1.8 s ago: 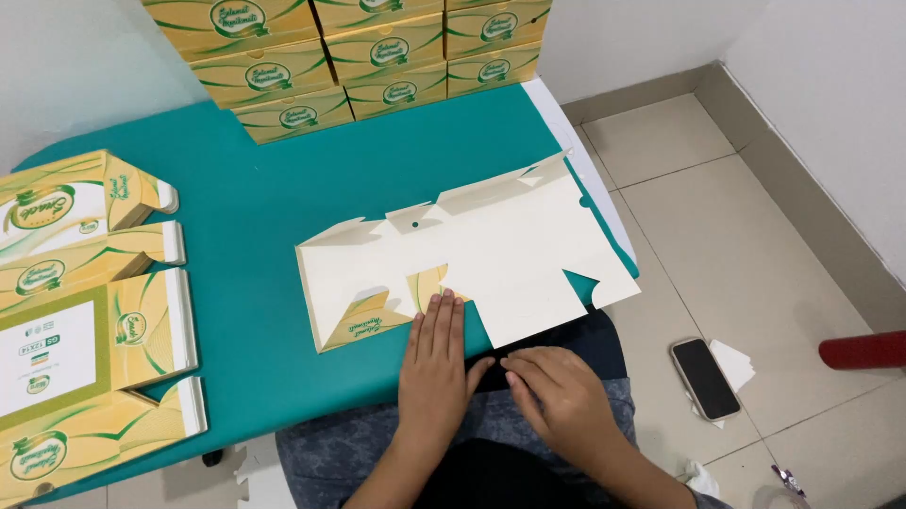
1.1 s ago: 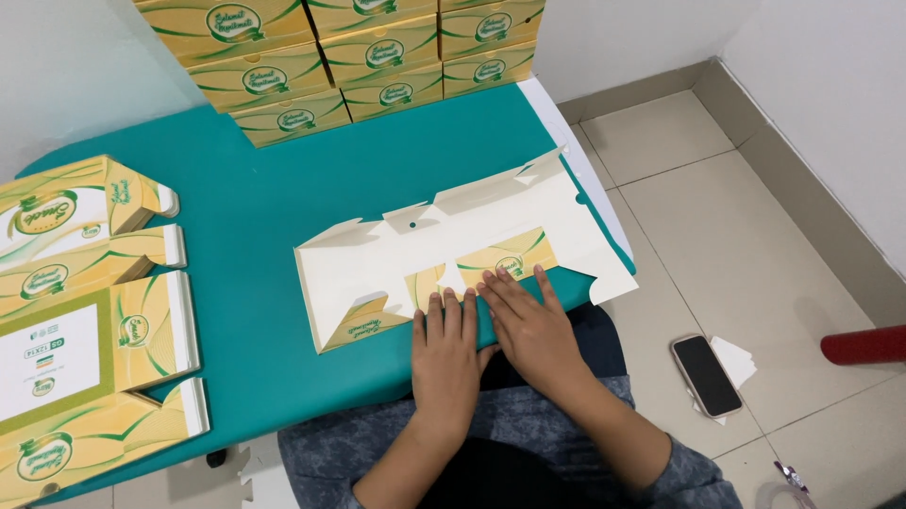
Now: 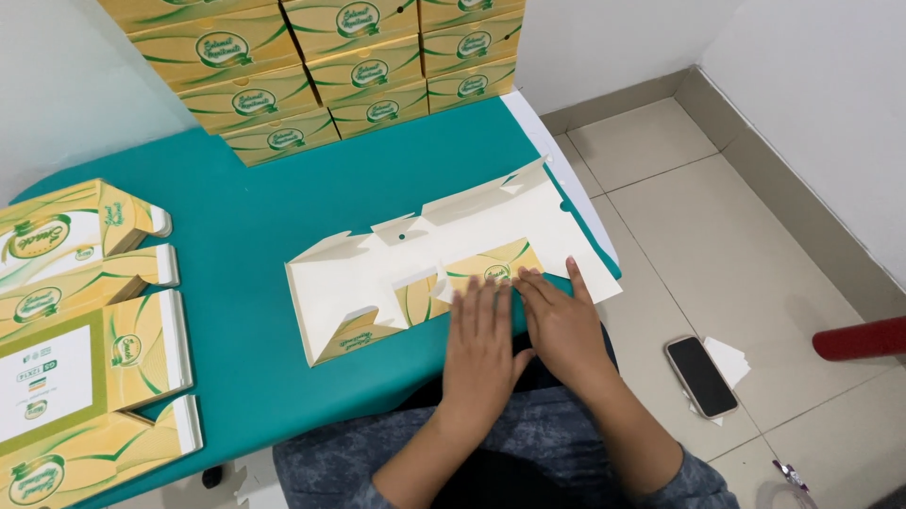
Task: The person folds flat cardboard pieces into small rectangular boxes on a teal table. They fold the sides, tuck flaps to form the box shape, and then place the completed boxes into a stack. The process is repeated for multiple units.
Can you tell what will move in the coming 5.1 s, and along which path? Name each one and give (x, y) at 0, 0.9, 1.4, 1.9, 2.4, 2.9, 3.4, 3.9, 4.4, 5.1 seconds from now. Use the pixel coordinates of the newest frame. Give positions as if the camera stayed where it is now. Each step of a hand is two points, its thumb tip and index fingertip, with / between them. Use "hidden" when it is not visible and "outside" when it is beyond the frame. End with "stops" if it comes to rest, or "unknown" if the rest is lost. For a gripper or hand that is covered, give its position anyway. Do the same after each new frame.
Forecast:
yellow cardboard snack box: (446, 262) (440, 260) (438, 260) (431, 257) (427, 257) (377, 225) (375, 230) (372, 227) stops
left hand: (531, 347)/(502, 282) (560, 325)/(543, 267) (562, 334)/(536, 270) (528, 253)/(497, 200) (486, 277)/(480, 241) (431, 249)/(438, 229) (430, 254)/(438, 230) (433, 256)/(435, 236) (364, 241)/(351, 224) (374, 271)/(366, 276)
right hand: (524, 300)/(514, 279) (542, 287)/(545, 250) (537, 283)/(539, 255) (554, 278)/(577, 235) (545, 261)/(552, 229) (474, 230)/(463, 216) (472, 234)/(458, 211) (459, 241)/(439, 224) (458, 238)/(443, 230) (444, 248)/(439, 227)

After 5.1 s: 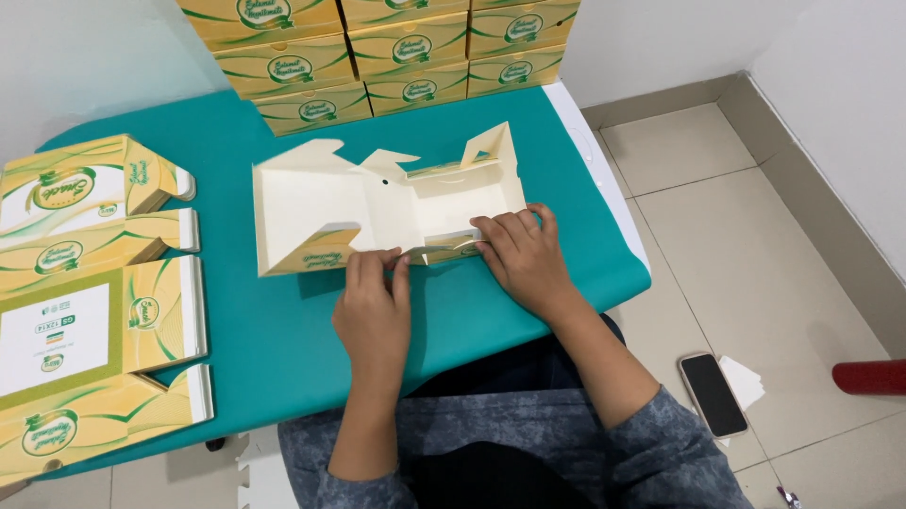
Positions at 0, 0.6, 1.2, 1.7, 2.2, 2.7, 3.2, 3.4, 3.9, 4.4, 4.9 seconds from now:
yellow cardboard snack box: (396, 212) (424, 186) (436, 176) (444, 195) (432, 205) (426, 142) (427, 138) (432, 139) (433, 139) (431, 140) (421, 146)
left hand: (403, 259)/(394, 263) (445, 239)/(443, 237) (455, 238)/(455, 238) (408, 252)/(410, 243) (417, 229)/(389, 210) (411, 247)/(430, 212) (414, 226)/(420, 213) (414, 226)/(421, 213) (421, 229)/(428, 201) (424, 223)/(440, 191) (425, 225)/(434, 192)
right hand: (475, 241)/(472, 219) (476, 243)/(472, 222) (478, 242)/(474, 223) (557, 197)/(546, 168) (489, 242)/(469, 219) (468, 196)/(450, 169) (465, 194)/(463, 185) (470, 191)/(469, 184) (470, 197)/(468, 188) (461, 203)/(451, 189) (466, 202)/(448, 191)

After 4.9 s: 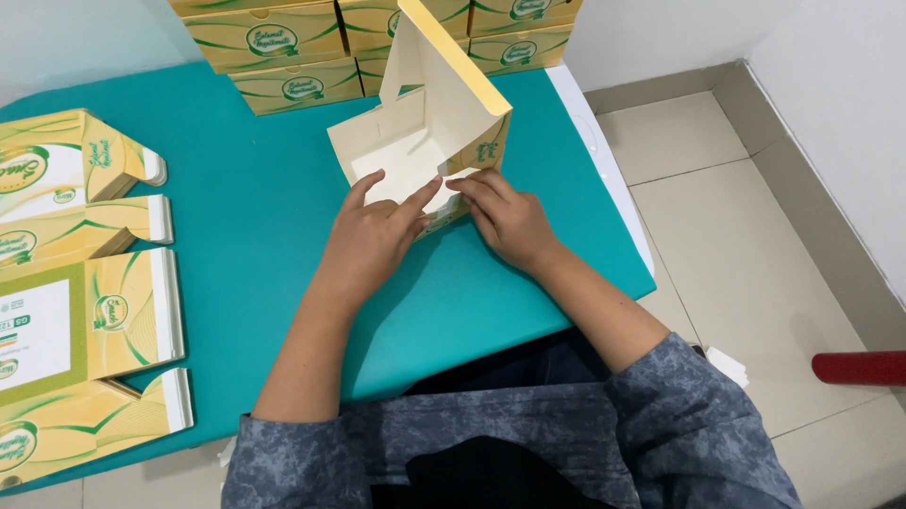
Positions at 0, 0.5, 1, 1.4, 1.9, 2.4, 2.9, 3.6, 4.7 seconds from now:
yellow cardboard snack box: (422, 134) (416, 136) (427, 179) (427, 199) (432, 199) (433, 204) (431, 205) (431, 205) (437, 166)
left hand: (424, 220)/(435, 185) (424, 219)/(430, 192) (326, 171)/(307, 114) (380, 172)/(351, 109) (365, 171)/(366, 137) (366, 180)/(361, 131) (355, 178)/(354, 131) (354, 179)/(355, 133) (378, 189)/(376, 145)
right hand: (469, 196)/(450, 185) (456, 212)/(435, 195) (505, 182)/(486, 192) (481, 181)/(506, 148) (511, 165)/(510, 137) (510, 184)/(506, 151) (512, 184)/(505, 153) (510, 182)/(504, 152) (526, 165)/(495, 134)

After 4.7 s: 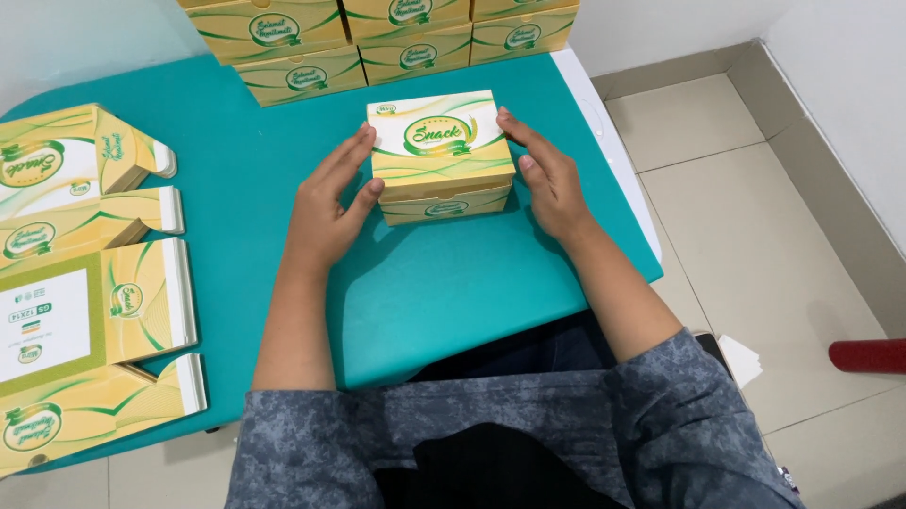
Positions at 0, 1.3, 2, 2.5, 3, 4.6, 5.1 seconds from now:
yellow cardboard snack box: (440, 156) (440, 140) (441, 139) (439, 139) (342, 169) hidden hidden
left hand: (381, 179)/(378, 135) (382, 170)/(376, 174) (380, 177)/(379, 177) (388, 182)/(379, 173) (276, 217)/(276, 193) (347, 380)/(356, 351) (129, 444)/(73, 376)
right hand: (529, 153)/(498, 122) (503, 164)/(507, 164) (498, 177)/(506, 175) (498, 174)/(505, 169) (406, 220)/(400, 198) unknown

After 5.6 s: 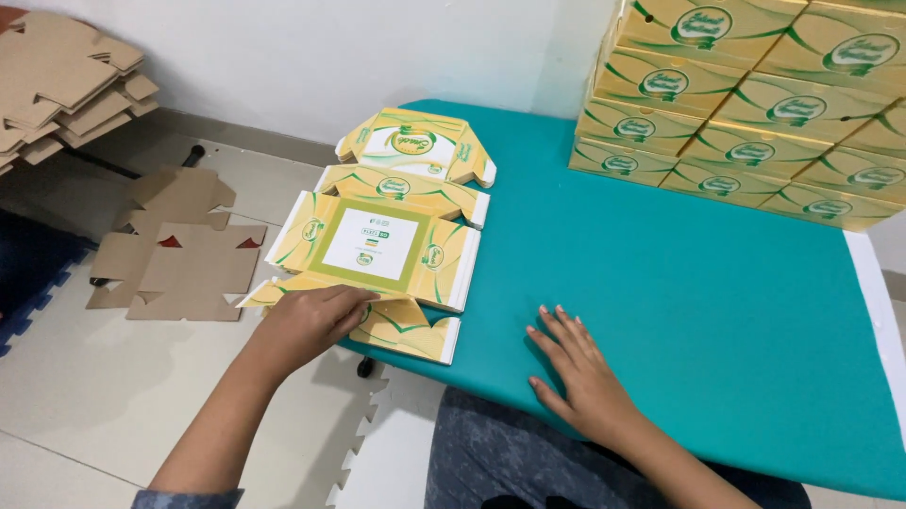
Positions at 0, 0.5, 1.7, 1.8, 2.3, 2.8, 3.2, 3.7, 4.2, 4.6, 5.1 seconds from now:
flat yellow cardboard box blank: (379, 222) (340, 139) (675, 289) (680, 287) (669, 277) stops
left hand: (360, 311)/(365, 298) (250, 204)/(241, 210) (603, 434)/(625, 380) (603, 406)/(619, 372) (636, 359)/(648, 333) (651, 405)/(644, 351) (640, 405)/(642, 353) (622, 407)/(622, 353) (662, 396)/(673, 356) (658, 401)/(672, 362) (635, 367)/(641, 351)
right hand: (529, 380)/(526, 328) (543, 368)/(550, 318) (737, 462)/(726, 409) (752, 448)/(730, 409) (680, 369)/(670, 343) (697, 408)/(723, 368) (646, 397)/(654, 356) (703, 399)/(704, 365) (706, 398)/(705, 369) (677, 394)/(670, 369) (707, 389)/(700, 368)

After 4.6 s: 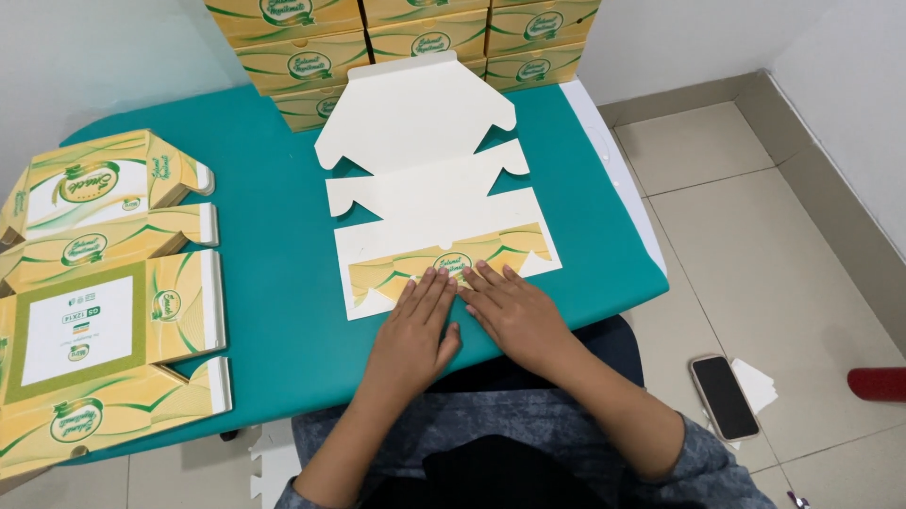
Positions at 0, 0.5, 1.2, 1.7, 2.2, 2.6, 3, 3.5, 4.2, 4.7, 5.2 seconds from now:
flat yellow cardboard box blank: (433, 206) (434, 204) (440, 220) (450, 234) (452, 237) (453, 238) (452, 237) (454, 236) (455, 245) (460, 231) (444, 206)
left hand: (456, 322)/(455, 280) (422, 304)/(423, 285) (404, 211)/(408, 188) (486, 326)/(443, 274) (506, 367)/(454, 291) (503, 368)/(452, 293) (503, 368)/(451, 292) (462, 371)/(434, 302) (387, 327)/(347, 296) (353, 288)/(324, 272) (481, 320)/(448, 266)
right hand: (469, 307)/(459, 286) (488, 290)/(477, 274) (458, 196)/(442, 177) (464, 280)/(454, 263) (465, 306)/(458, 293) (481, 292)/(478, 290) (541, 273)/(537, 272) (540, 275)/(538, 273) (551, 269)/(568, 249) (583, 237)/(590, 214) (527, 185)/(547, 147)

